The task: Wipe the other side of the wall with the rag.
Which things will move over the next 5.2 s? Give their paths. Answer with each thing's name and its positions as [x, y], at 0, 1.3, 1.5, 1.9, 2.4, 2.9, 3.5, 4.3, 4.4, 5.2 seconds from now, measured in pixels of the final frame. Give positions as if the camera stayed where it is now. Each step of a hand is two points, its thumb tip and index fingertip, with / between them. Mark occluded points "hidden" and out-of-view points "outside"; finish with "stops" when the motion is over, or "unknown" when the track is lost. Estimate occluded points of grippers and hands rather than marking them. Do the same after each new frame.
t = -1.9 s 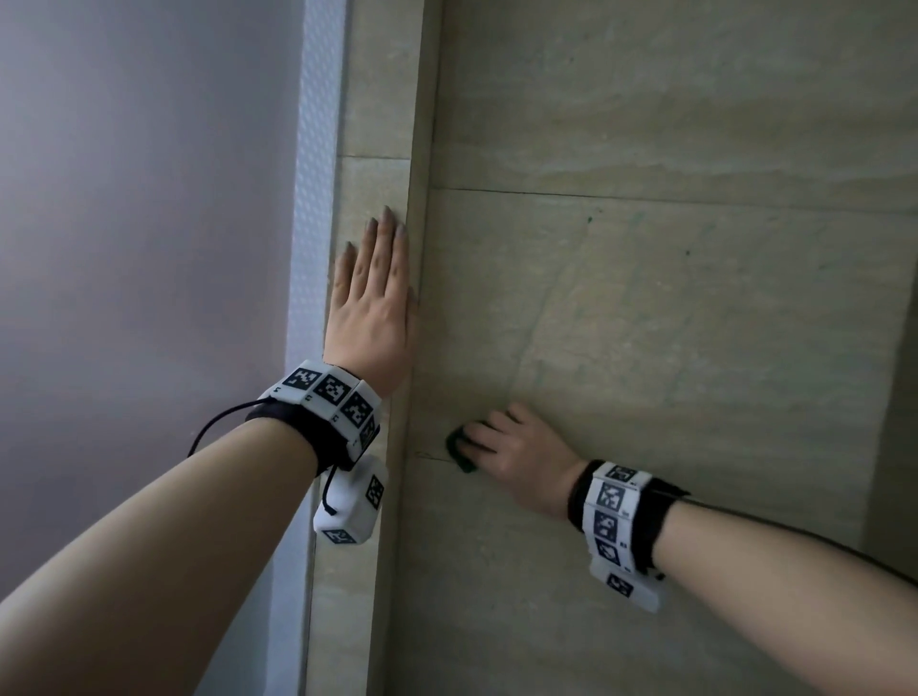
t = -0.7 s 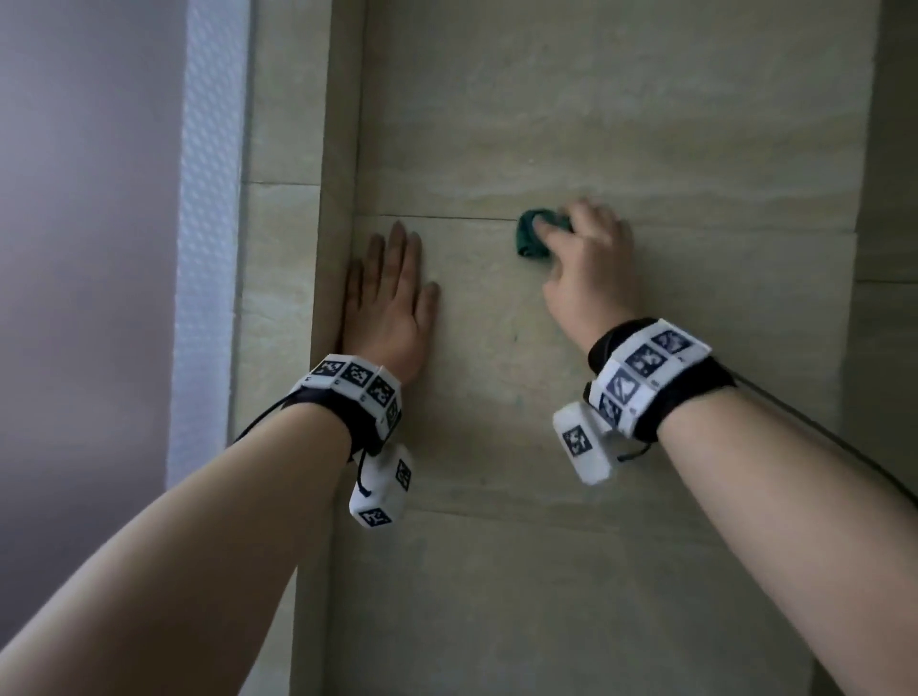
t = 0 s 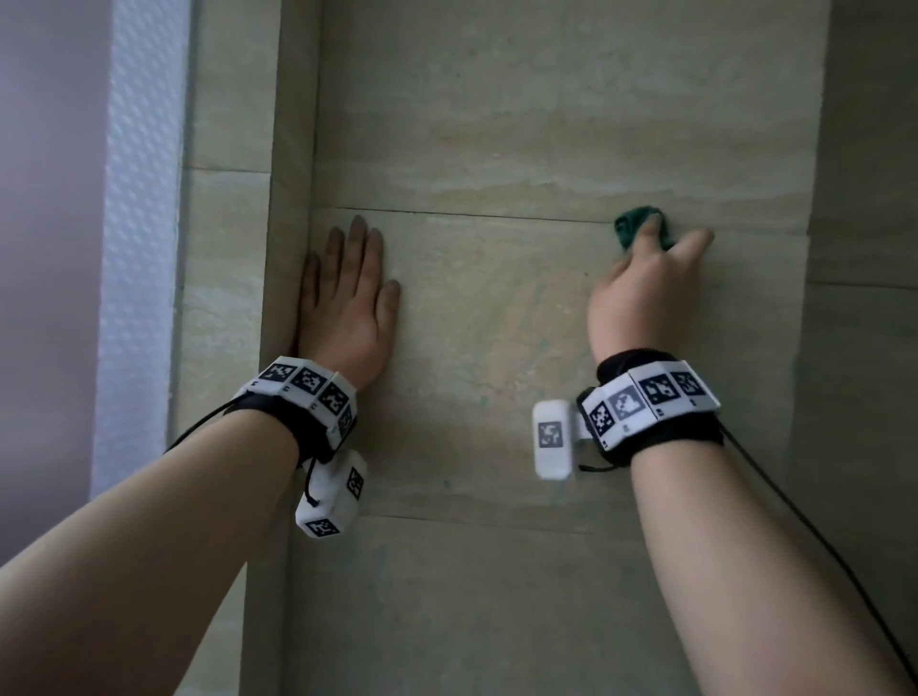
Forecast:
dark green rag: [640, 228] [693, 246] [699, 258] [480, 294] [449, 329] [465, 375] [468, 427] [560, 417] [551, 444] [691, 423]
left hand: [391, 283]/[371, 230] [422, 263]/[410, 212] [423, 264]/[410, 211] [424, 265]/[411, 215] [422, 266]/[411, 214] [421, 276]/[411, 223] [420, 306]/[411, 255] [492, 330]/[488, 276] [529, 327]/[529, 273] [560, 310]/[553, 255]
right hand: [637, 257]/[662, 208] [685, 270]/[702, 239] [700, 282]/[715, 244] [499, 335]/[485, 294] [475, 348]/[461, 323] [483, 390]/[469, 370] [506, 438]/[478, 411] [565, 456]/[563, 412] [580, 459]/[555, 427] [688, 472]/[693, 409]

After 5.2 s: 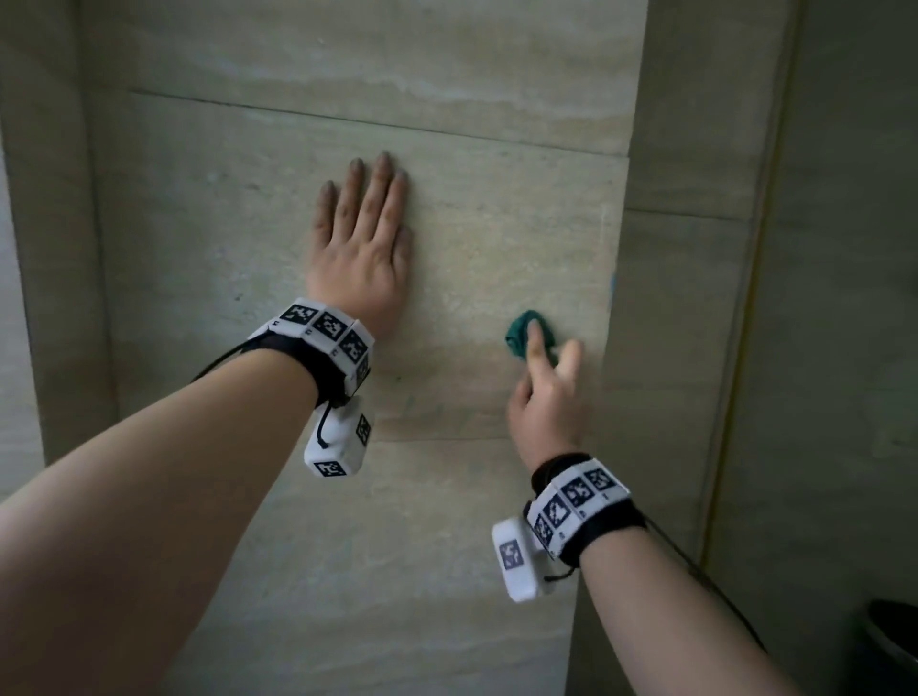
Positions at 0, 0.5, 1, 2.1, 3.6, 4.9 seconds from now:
dark green rag: [528, 336] [547, 163] [583, 157] [586, 367] [265, 414] [333, 236]
left hand: [403, 226]/[394, 166] [431, 200]/[420, 136] [454, 208]/[443, 150] [459, 211]/[449, 152] [217, 332]/[216, 279] [3, 286]/outside
right hand: [525, 379]/[529, 323] [568, 200]/[546, 152] [607, 184]/[581, 144] [601, 406]/[588, 361] [301, 439]/[265, 408] [361, 275]/[330, 224]

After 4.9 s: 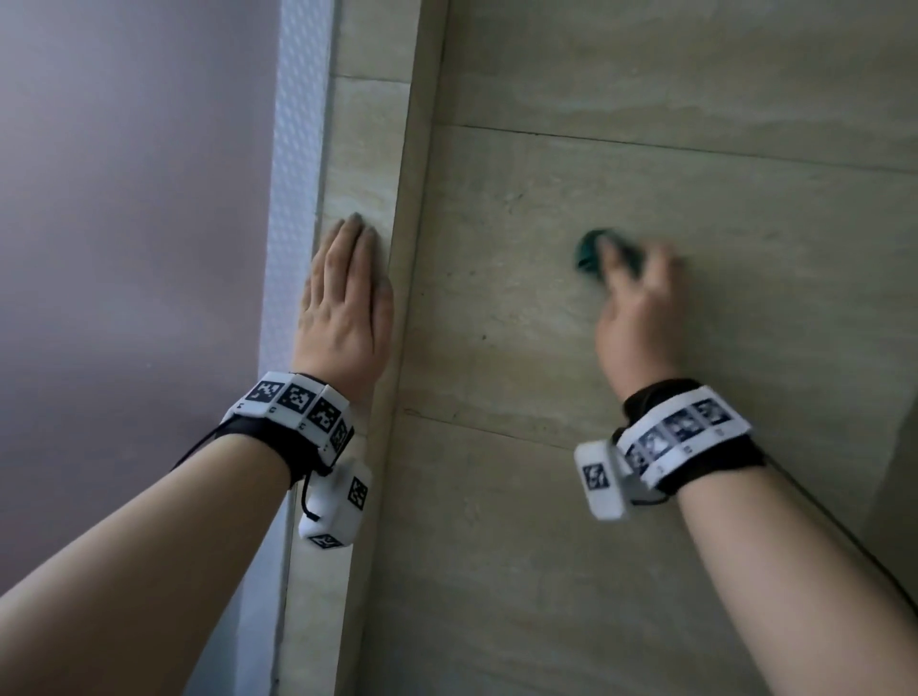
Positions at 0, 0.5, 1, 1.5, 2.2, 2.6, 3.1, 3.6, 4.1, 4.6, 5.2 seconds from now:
dark green rag: [604, 254] [437, 268] [456, 342] [431, 415] [419, 464] [452, 328] [564, 311] [578, 393] [592, 466] [636, 469] [732, 430]
left hand: [377, 277]/[358, 229] [379, 277]/[359, 229] [399, 365]/[404, 327] [365, 357]/[351, 298] [368, 357]/[354, 303] [370, 355]/[355, 304] [369, 365]/[358, 302] [380, 366]/[380, 303] [543, 428]/[545, 326] [551, 423]/[547, 316] [628, 437]/[640, 325]
right hand: [624, 293]/[604, 242] [465, 281]/[436, 260] [489, 356]/[456, 338] [461, 425]/[432, 412] [439, 465]/[419, 458] [472, 351]/[447, 330] [587, 339]/[559, 305] [609, 415]/[576, 381] [628, 481]/[588, 455] [673, 480]/[633, 453] [767, 465]/[723, 414]

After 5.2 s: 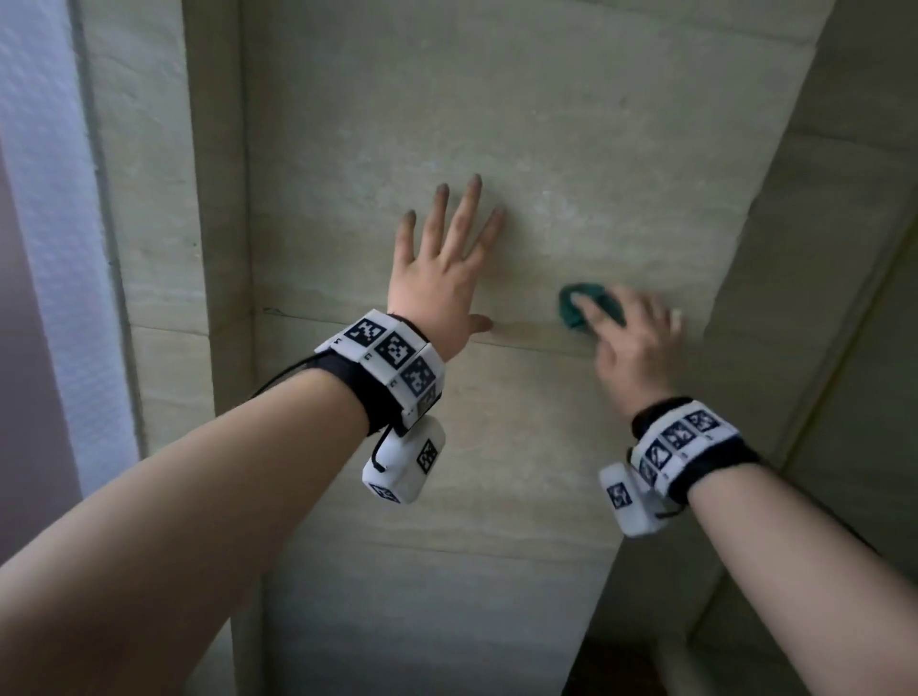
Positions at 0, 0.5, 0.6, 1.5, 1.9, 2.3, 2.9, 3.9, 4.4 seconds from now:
dark green rag: [585, 306] [567, 357] [657, 268] [626, 404] [708, 288] [631, 451] [544, 408] [492, 413] [442, 336]
left hand: [493, 319]/[498, 202] [502, 318]/[519, 196] [504, 317]/[519, 195] [532, 317]/[576, 221] [535, 331]/[579, 231] [537, 343]/[566, 245] [417, 358]/[393, 256] [223, 304]/[172, 216] [219, 311]/[182, 232]
right hand: [611, 335]/[578, 291] [600, 366]/[563, 341] [676, 307]/[652, 254] [643, 431]/[620, 399] [731, 326]/[706, 287] [648, 489]/[623, 453] [560, 448]/[542, 403] [479, 451]/[484, 411] [442, 384]/[437, 337]

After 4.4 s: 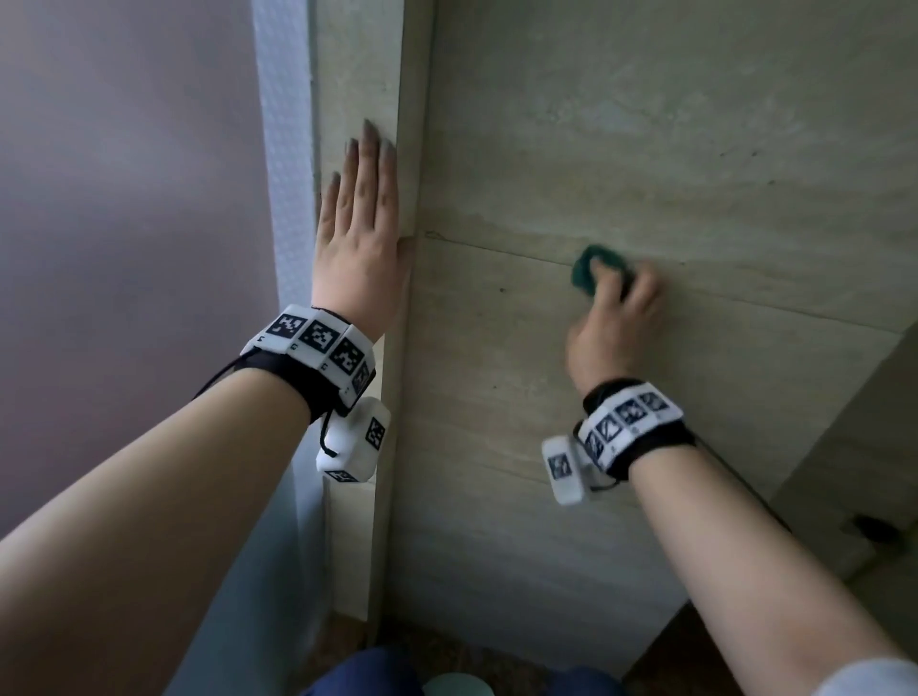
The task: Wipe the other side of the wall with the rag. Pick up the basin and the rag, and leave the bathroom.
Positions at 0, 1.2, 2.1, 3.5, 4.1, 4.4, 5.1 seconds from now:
dark green rag: [600, 271] [642, 284] [875, 17] [433, 194] [429, 306] [481, 223] [667, 557]
left hand: [395, 230]/[375, 146] [385, 237]/[368, 115] [388, 214]/[379, 90] [392, 209]/[384, 103] [395, 217]/[371, 101] [371, 224]/[370, 98] [469, 496]/[457, 494]
right hand: [590, 323]/[596, 271] [648, 322]/[628, 279] [815, 83]/[899, 14] [457, 247]/[439, 223] [484, 356]/[431, 310] [540, 267]/[490, 233] [676, 548]/[644, 550]

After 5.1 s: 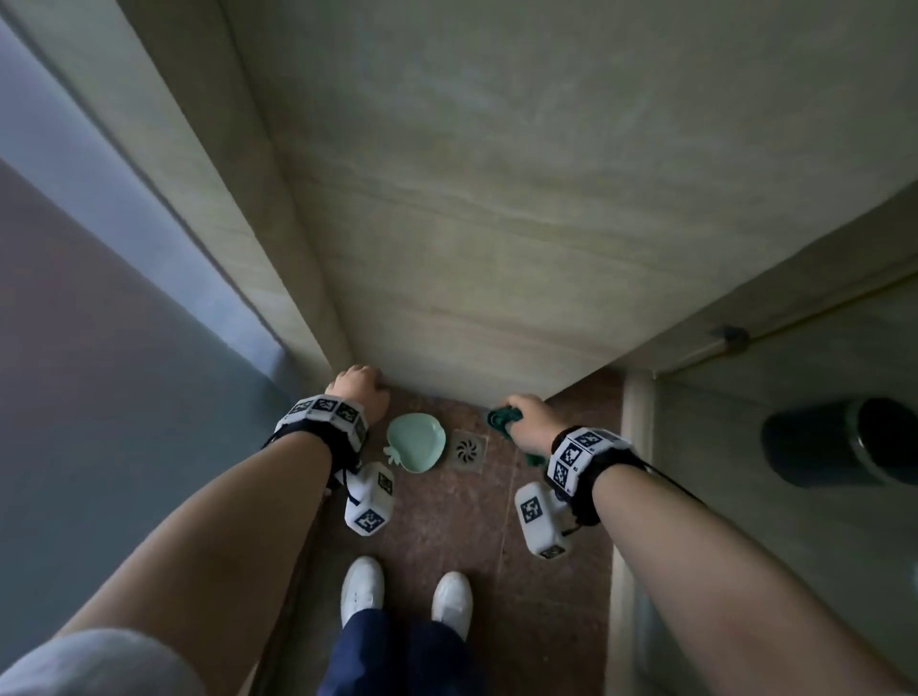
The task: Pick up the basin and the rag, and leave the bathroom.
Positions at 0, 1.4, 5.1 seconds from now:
dark green rag: [506, 423] [482, 496] hidden
left hand: [380, 387]/[376, 376] [404, 451]/[405, 457] unknown
right hand: [511, 421]/[496, 416] [482, 492]/[482, 488] unknown

